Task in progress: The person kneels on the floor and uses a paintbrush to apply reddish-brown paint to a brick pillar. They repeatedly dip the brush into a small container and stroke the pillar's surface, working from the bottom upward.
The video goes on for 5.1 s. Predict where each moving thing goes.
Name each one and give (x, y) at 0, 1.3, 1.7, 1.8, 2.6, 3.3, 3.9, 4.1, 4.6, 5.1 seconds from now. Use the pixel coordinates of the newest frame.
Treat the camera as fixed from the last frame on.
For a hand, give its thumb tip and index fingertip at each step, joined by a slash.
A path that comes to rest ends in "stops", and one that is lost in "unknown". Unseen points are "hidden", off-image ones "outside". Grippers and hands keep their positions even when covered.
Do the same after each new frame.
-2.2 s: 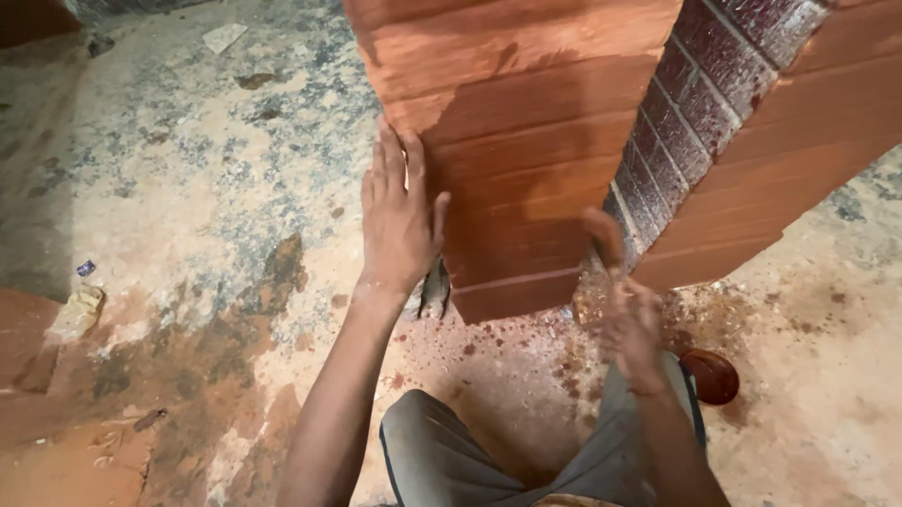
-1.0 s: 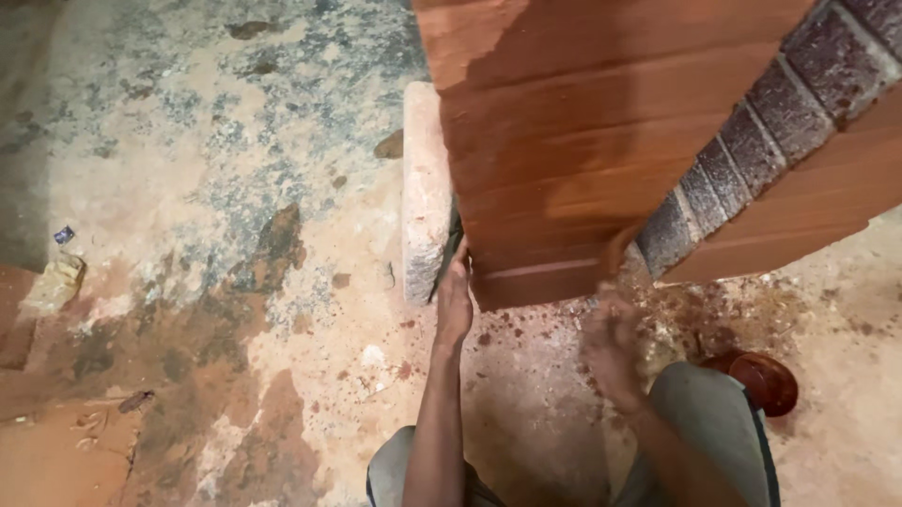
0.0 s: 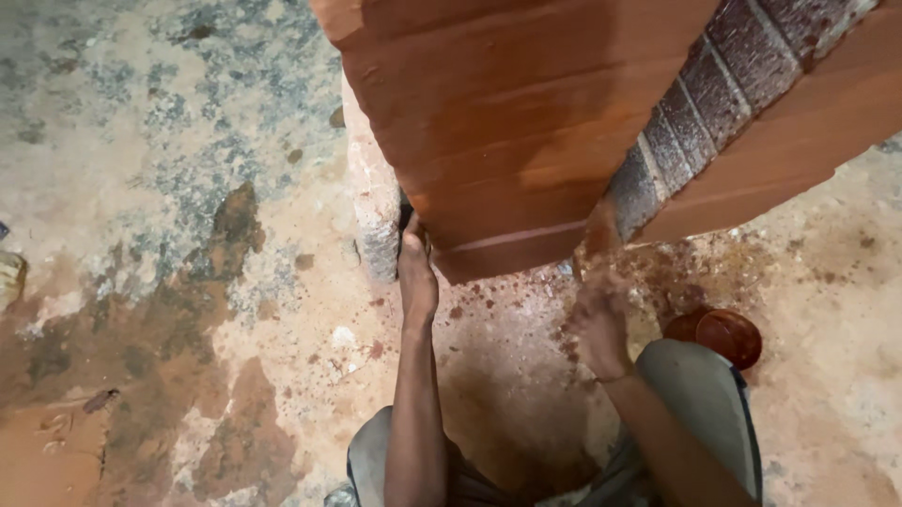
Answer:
wide paintbrush: (598, 242) (517, 277) (678, 232) (617, 233) (602, 246) (559, 261) (462, 293) (541, 266) (463, 291) (629, 220)
left hand: (407, 237)/(420, 208) (392, 227)/(410, 205) (399, 228)/(404, 211) (401, 230)/(400, 216) (418, 238)/(413, 220) stops
right hand: (593, 280)/(589, 279) (546, 314)/(547, 295) (655, 278)/(654, 267) (608, 286)/(607, 274) (571, 299)/(584, 279) (543, 305)/(551, 294) (483, 327)/(479, 316) (537, 307)/(536, 310) (498, 324)/(494, 306) (604, 274)/(613, 254)

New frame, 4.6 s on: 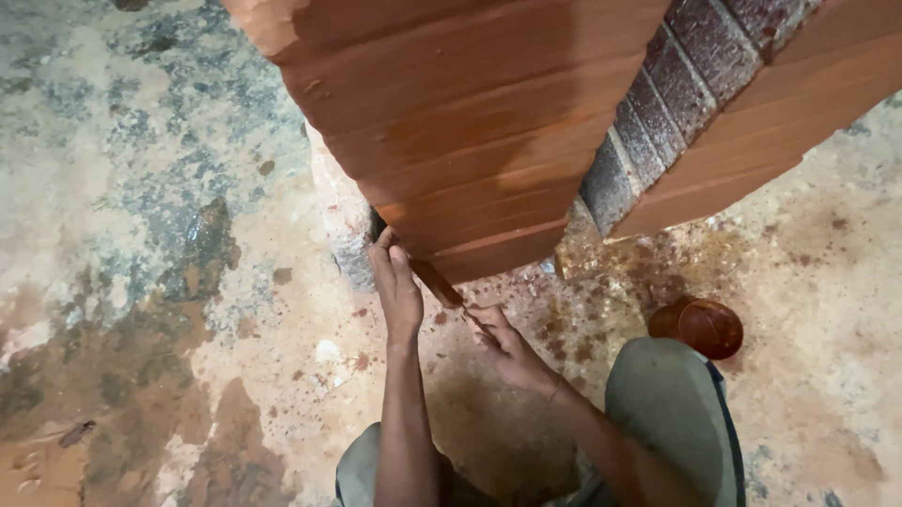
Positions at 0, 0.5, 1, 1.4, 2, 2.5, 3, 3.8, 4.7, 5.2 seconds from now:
wide paintbrush: (448, 294) (611, 215) (563, 205) (594, 202) (632, 183) (379, 268) (654, 188) (603, 211) (452, 285) (488, 209)
left hand: (395, 247)/(394, 229) (396, 247)/(393, 227) (393, 248)/(394, 227) (397, 249)/(396, 229) (389, 252)/(396, 227) (385, 256)/(382, 226) (389, 251)/(400, 225) (384, 254)/(403, 228) (369, 264)/(400, 228) (374, 263)/(401, 227)
right hand: (484, 326)/(480, 308) (588, 271)/(597, 250) (571, 277)/(565, 254) (577, 275)/(581, 260) (629, 252)/(622, 234) (436, 323)/(424, 302) (648, 258)/(635, 247) (608, 271)/(604, 250) (475, 331)/(472, 306) (516, 301)/(511, 272)

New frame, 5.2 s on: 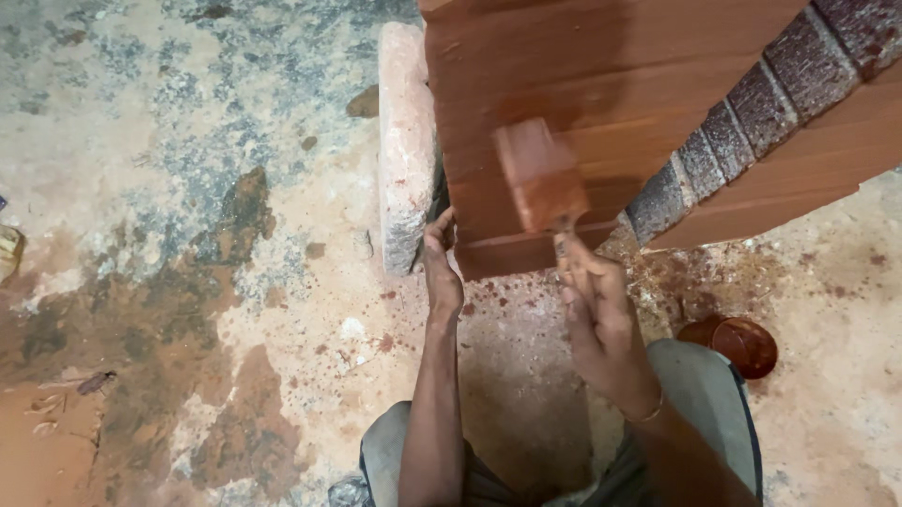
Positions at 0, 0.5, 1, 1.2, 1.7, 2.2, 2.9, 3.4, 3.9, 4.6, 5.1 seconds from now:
wide paintbrush: (552, 200) (533, 271) (609, 225) (589, 265) (703, 169) (653, 254) (560, 264) (477, 292) (628, 266) (584, 282) (484, 296)
right hand: (569, 293)/(566, 264) (550, 321)/(549, 298) (612, 293)/(614, 271) (607, 308)/(607, 281) (696, 265)/(700, 232) (633, 299)/(630, 293) (566, 293)/(561, 282) (498, 320)/(492, 308) (604, 295)/(606, 291) (585, 302)/(586, 297) (503, 328)/(498, 319)

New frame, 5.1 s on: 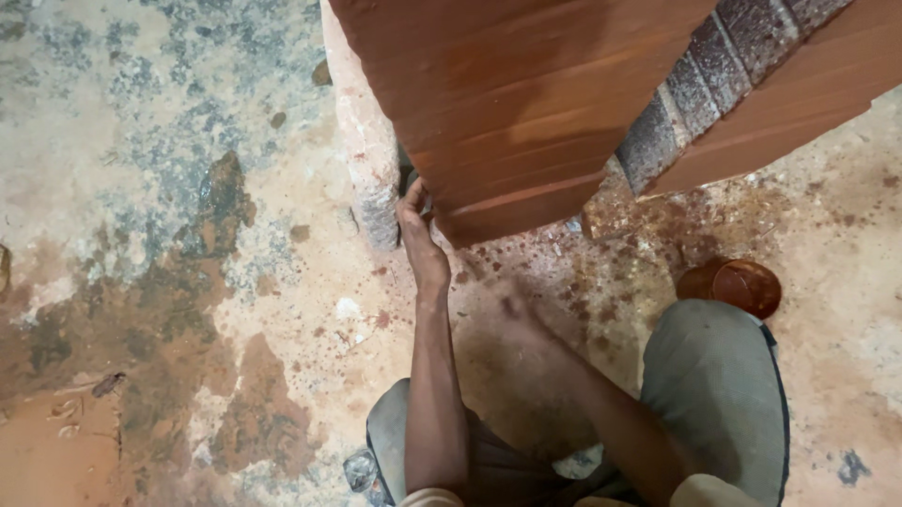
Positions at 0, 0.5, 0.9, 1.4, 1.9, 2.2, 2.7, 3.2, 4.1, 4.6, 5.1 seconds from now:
wide paintbrush: (479, 265) (525, 236) (678, 208) (740, 303) (812, 322) (820, 322) (775, 333) (760, 332) outside outside outside
left hand: (405, 214)/(422, 180) (402, 217)/(416, 184) (397, 214)/(395, 184) (397, 231)/(409, 191) (393, 238)/(403, 194) (395, 237)/(401, 198) (397, 239)/(408, 200) (408, 238)/(412, 206) outside outside unknown
right hand: (502, 295)/(496, 286) (525, 278)/(525, 276) (701, 286)/(702, 248) (759, 337)/(752, 305) (844, 381)/(840, 344) (824, 387)/(821, 352) (772, 391)/(790, 358) (757, 391)/(771, 364) outside (315, 103)/(355, 45) (603, 29)/(581, 26)

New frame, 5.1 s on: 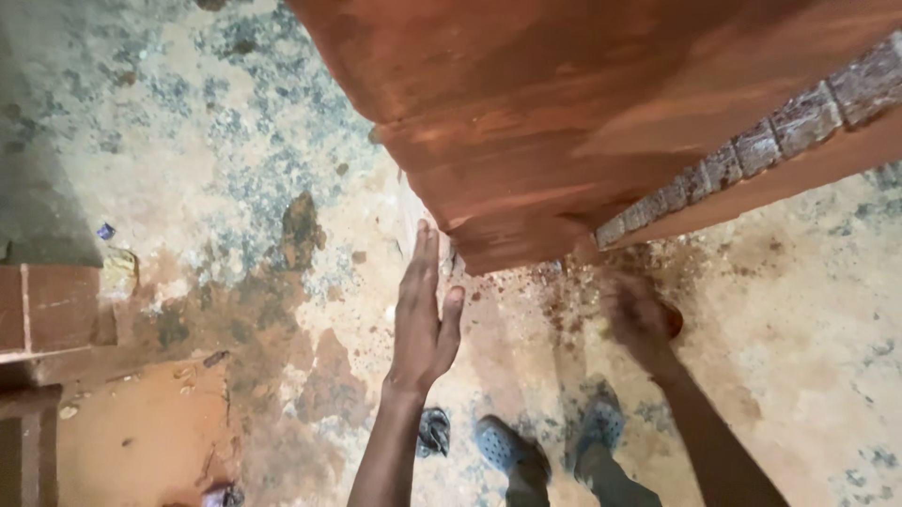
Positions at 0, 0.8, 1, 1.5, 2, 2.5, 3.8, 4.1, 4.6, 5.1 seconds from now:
wide paintbrush: (589, 253) (561, 264) (706, 264) (432, 320) (716, 263) (552, 266) (582, 264) (557, 273) (673, 253) (852, 237)
left hand: (457, 283)/(431, 229) (448, 294)/(429, 238) (463, 282)/(439, 221) (431, 297)/(387, 226) (494, 287)/(455, 216) (473, 305)/(427, 213) (521, 289)/(449, 188) (524, 298)/(444, 197) (529, 313)/(446, 204) (562, 244)/(468, 122)
right hand: (614, 300)/(604, 282) (576, 316)/(566, 295) (698, 333)/(708, 303) (468, 372)/(461, 353) (677, 330)/(694, 306) (575, 327)/(565, 301) (576, 322)/(572, 307) (596, 355)/(576, 332) (646, 339)/(645, 308) (839, 353)/(811, 309)

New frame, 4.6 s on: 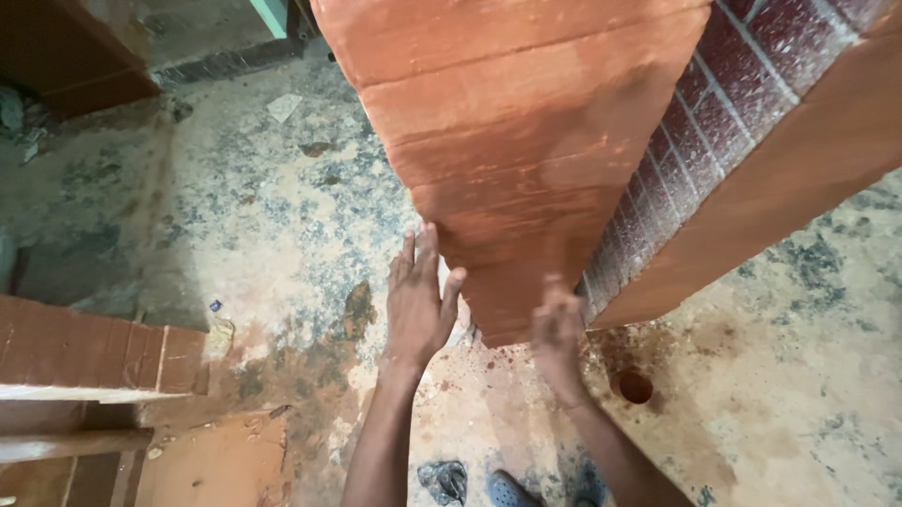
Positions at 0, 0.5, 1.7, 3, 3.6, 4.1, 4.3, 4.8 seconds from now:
wide paintbrush: (555, 262) (625, 247) (589, 173) (495, 314) (526, 166) (544, 244) (597, 160) (578, 303)
left hand: (463, 270)/(431, 226) (473, 239)/(434, 193) (491, 239)/(430, 196) (404, 272)/(407, 240) (450, 270)/(444, 236) (453, 266)/(439, 234) stops
right hand: (544, 309)/(546, 294) (621, 302)/(621, 288) (610, 266)/(609, 227) (500, 343)/(490, 318) (554, 262)/(550, 225) (570, 297)/(557, 276) (640, 271)/(633, 231) (580, 343)/(578, 326)

